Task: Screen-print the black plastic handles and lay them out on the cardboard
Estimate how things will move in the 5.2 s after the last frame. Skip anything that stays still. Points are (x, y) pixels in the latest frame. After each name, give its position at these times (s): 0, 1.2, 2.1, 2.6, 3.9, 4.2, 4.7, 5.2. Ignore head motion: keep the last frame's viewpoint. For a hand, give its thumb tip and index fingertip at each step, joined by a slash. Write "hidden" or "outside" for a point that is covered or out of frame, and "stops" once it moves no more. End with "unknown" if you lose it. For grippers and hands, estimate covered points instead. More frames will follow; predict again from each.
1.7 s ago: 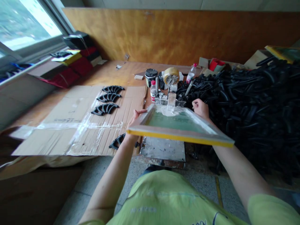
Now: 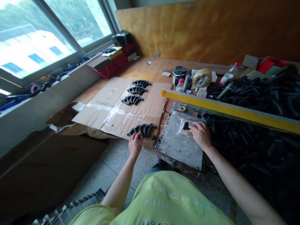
yellow-edged screen printing frame: (220, 109) (220, 109) (220, 109) (185, 135) (189, 140) (215, 110) (198, 110) (198, 110)
small wooden squeegee: (202, 93) (202, 93) (202, 93) (202, 93) (200, 106) (210, 98) stops
bunch of black plastic handles: (143, 130) (135, 125) (128, 111) stops
black plastic handle: (133, 133) (126, 127) (120, 113) stops
black plastic handle: (188, 127) (188, 127) (188, 126) hidden hidden (192, 128) (154, 127) (149, 132)
left hand: (141, 137)/(139, 133) (143, 131)/(140, 128) (147, 110)/(145, 106) (167, 116)/(171, 118) (166, 122)/(168, 121) (167, 99)/(174, 102) (158, 128)/(158, 133) (155, 124)/(152, 128)
right hand: (190, 130)/(187, 128) (142, 127)/(143, 127) (185, 131)/(186, 123) (221, 126)/(218, 120) (203, 108)/(203, 99) (205, 126)/(206, 122) (224, 141)/(222, 137) (244, 139)/(250, 137)

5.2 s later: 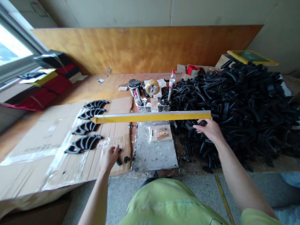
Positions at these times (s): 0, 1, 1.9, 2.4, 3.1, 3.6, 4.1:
yellow-edged screen printing frame: (152, 117) (154, 142) (155, 146) (152, 128) (152, 116) (152, 116) (153, 142)
small wooden squeegee: (154, 104) (154, 104) (152, 134) (153, 106) stops
black plastic handle: (201, 124) hidden hidden hidden (108, 161) stops
left hand: (121, 145)/(120, 150) (124, 136)/(130, 133) (136, 146)/(135, 142) (117, 124)/(127, 122) (111, 159)/(113, 167) (116, 125)/(121, 126) (122, 135)/(131, 135)

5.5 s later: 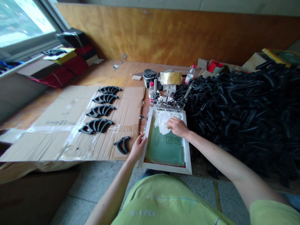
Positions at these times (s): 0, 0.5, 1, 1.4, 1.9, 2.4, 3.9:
yellow-edged screen printing frame: (166, 139) (171, 141) (180, 114) (180, 114) (180, 114) (171, 136) (175, 129)
small wooden squeegee: (167, 125) (171, 107) (174, 102) stops
black plastic handle: hidden hidden (166, 128) (114, 152) stops
black plastic handle: hidden hidden hidden (231, 128) (173, 129) hidden hidden
left hand: (147, 138)/(146, 135) (141, 128)/(145, 126) (158, 132)/(161, 134) (116, 150)/(118, 156) (130, 126)/(132, 130) (138, 123)/(145, 124) (133, 116)/(143, 116)
right hand: (172, 128)/(168, 129) (178, 106)/(177, 99) (167, 135)/(166, 134) (227, 127)/(232, 123) (176, 131)/(171, 129) (190, 121)/(187, 118) (190, 105)/(190, 100)

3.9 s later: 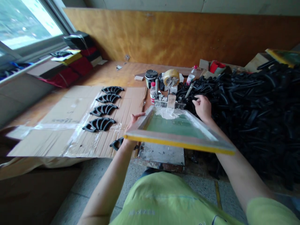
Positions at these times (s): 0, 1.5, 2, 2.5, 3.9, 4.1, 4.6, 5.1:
yellow-edged screen printing frame: (174, 127) (185, 109) (185, 109) (172, 130) (168, 140) (177, 121) (188, 102) (188, 102)
black plastic handle: hidden (190, 123) (166, 127) hidden hidden hidden (156, 131) (107, 156)
left hand: (134, 114)/(144, 114) (118, 148)/(119, 155) (134, 117)/(136, 120) (137, 118)/(145, 120) (142, 131)/(145, 128) (136, 112)/(145, 112) (153, 140)/(157, 141) (106, 155)/(116, 160)
right hand: (190, 104)/(191, 100) (185, 126)/(189, 121) (167, 131)/(164, 128) (191, 120)/(188, 118) (174, 106)/(173, 96) (195, 107)/(193, 105) (165, 135)/(160, 132) (124, 146)/(125, 143)

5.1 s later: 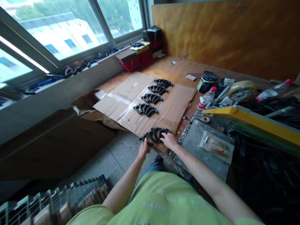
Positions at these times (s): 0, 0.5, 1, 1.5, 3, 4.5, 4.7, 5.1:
yellow-edged screen printing frame: (253, 122) (253, 122) (253, 122) (253, 122) (253, 122) (208, 156) (209, 156) (214, 158)
small wooden squeegee: (241, 114) (241, 114) (241, 114) (241, 114) (241, 114) (229, 134) (222, 144) (230, 149)
bunch of black plastic handles: hidden (155, 131) (154, 129) (154, 128) (141, 121) stops
left hand: (146, 138)/(150, 146) (147, 135)/(147, 137) (153, 133)/(152, 132) (160, 138)/(156, 131) (180, 141)/(179, 136) (192, 142)/(188, 136) stops
right hand: (161, 139)/(162, 136) (159, 136)/(163, 134) (160, 136)/(162, 135) (162, 135)/(161, 133) (263, 197)/(253, 188) (223, 135)/(222, 134) (222, 146)/(218, 145) (221, 148)/(217, 144)

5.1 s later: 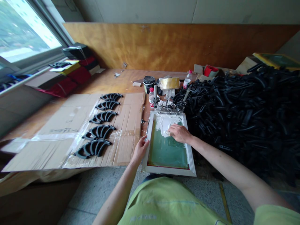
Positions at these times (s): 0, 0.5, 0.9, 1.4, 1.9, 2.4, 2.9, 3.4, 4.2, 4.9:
yellow-edged screen printing frame: (169, 143) (184, 115) (184, 115) (184, 115) (184, 115) (184, 115) (170, 142) (168, 143) (176, 128) (172, 116)
small wooden squeegee: (170, 131) (172, 102) (172, 102) (172, 102) (172, 102) (172, 102) (172, 102) (169, 132) (170, 104) (170, 104)
black plastic handle: hidden (171, 132) (159, 140) (134, 144) (141, 147) stops
black plastic handle: hidden hidden hidden (198, 144) (170, 129) (168, 131) hidden hidden hidden (127, 146)
left hand: (149, 141)/(148, 136) (140, 111)/(147, 111) (159, 139)/(163, 144) (136, 143)/(134, 150) (141, 110)/(143, 116) (140, 108)/(147, 114) (149, 138)/(148, 134) (150, 141)/(148, 136) (137, 117)/(146, 118) (133, 145)/(135, 152)
right hand: (170, 132)/(167, 131) (190, 116)/(189, 115) (168, 143)/(165, 142) (197, 147)/(198, 146) (172, 129)/(176, 128) (167, 136)/(164, 131) (184, 116)/(184, 109) (173, 133)/(170, 134) (189, 106)/(188, 103) (196, 145)/(195, 146)

